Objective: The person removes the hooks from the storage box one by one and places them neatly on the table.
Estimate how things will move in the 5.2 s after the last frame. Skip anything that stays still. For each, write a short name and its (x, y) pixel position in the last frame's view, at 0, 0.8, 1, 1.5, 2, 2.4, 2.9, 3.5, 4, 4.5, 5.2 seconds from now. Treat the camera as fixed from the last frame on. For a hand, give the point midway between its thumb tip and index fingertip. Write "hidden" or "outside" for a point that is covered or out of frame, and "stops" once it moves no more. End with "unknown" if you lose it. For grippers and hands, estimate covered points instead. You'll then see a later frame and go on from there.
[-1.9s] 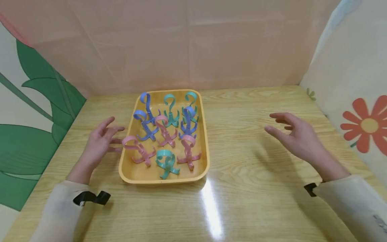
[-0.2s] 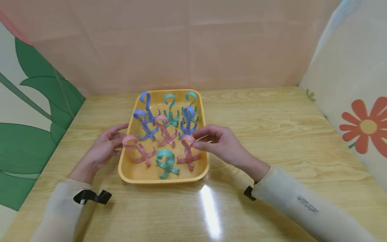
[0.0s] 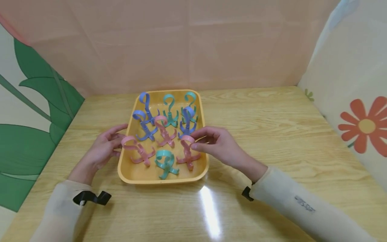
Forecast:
pink plastic hook: (188, 152) (188, 152) (187, 150) (192, 140) (204, 129) (214, 126) (223, 119) (228, 112) (222, 104) (218, 103) (217, 104)
right hand: (198, 142) (195, 143) (196, 142) (203, 132) (218, 120) (228, 117) (237, 109) (239, 102) (231, 95) (226, 92) (225, 93)

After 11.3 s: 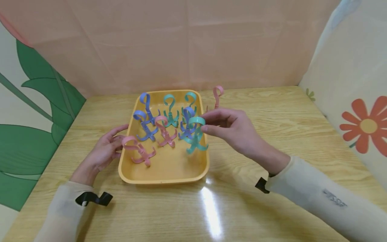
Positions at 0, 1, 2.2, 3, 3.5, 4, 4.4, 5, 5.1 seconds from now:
teal plastic hook: (196, 135) (238, 115) (244, 102) stops
right hand: (209, 125) (252, 103) (260, 89) (255, 90) (256, 90) (256, 92) (258, 92) (259, 95) (255, 96)

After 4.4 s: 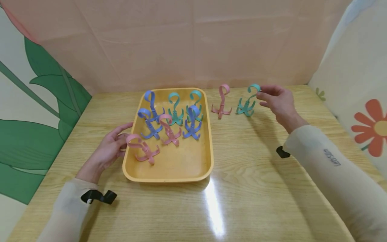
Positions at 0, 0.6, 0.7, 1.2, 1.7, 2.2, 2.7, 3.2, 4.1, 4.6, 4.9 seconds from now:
right hand: (265, 91) (266, 94) (262, 96) (234, 110) (205, 123) (177, 128) (164, 128) (157, 128) (150, 137) (149, 141) (150, 142)

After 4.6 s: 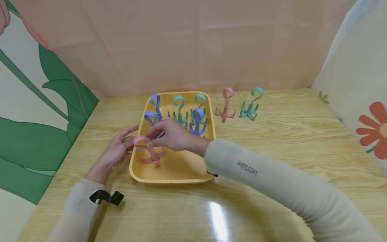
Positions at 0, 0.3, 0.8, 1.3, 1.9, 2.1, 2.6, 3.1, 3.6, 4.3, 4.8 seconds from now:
pink plastic hook: (150, 150) (150, 150) (150, 150) (150, 151) (151, 153) (152, 150) (156, 145) (180, 132) (217, 127) (259, 123) (274, 118)
right hand: (155, 142) (156, 143) (150, 141) (148, 142) (150, 143) (151, 140) (159, 134) (193, 118) (233, 112) (276, 110) (289, 105)

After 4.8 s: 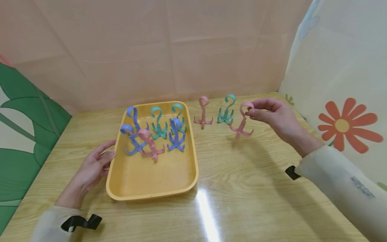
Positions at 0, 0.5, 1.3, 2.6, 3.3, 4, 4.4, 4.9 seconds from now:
pink plastic hook: (243, 122) (248, 116) (244, 112) stops
right hand: (257, 109) (261, 104) (256, 101) (261, 101) (243, 114) (208, 128) (195, 126) (186, 122)

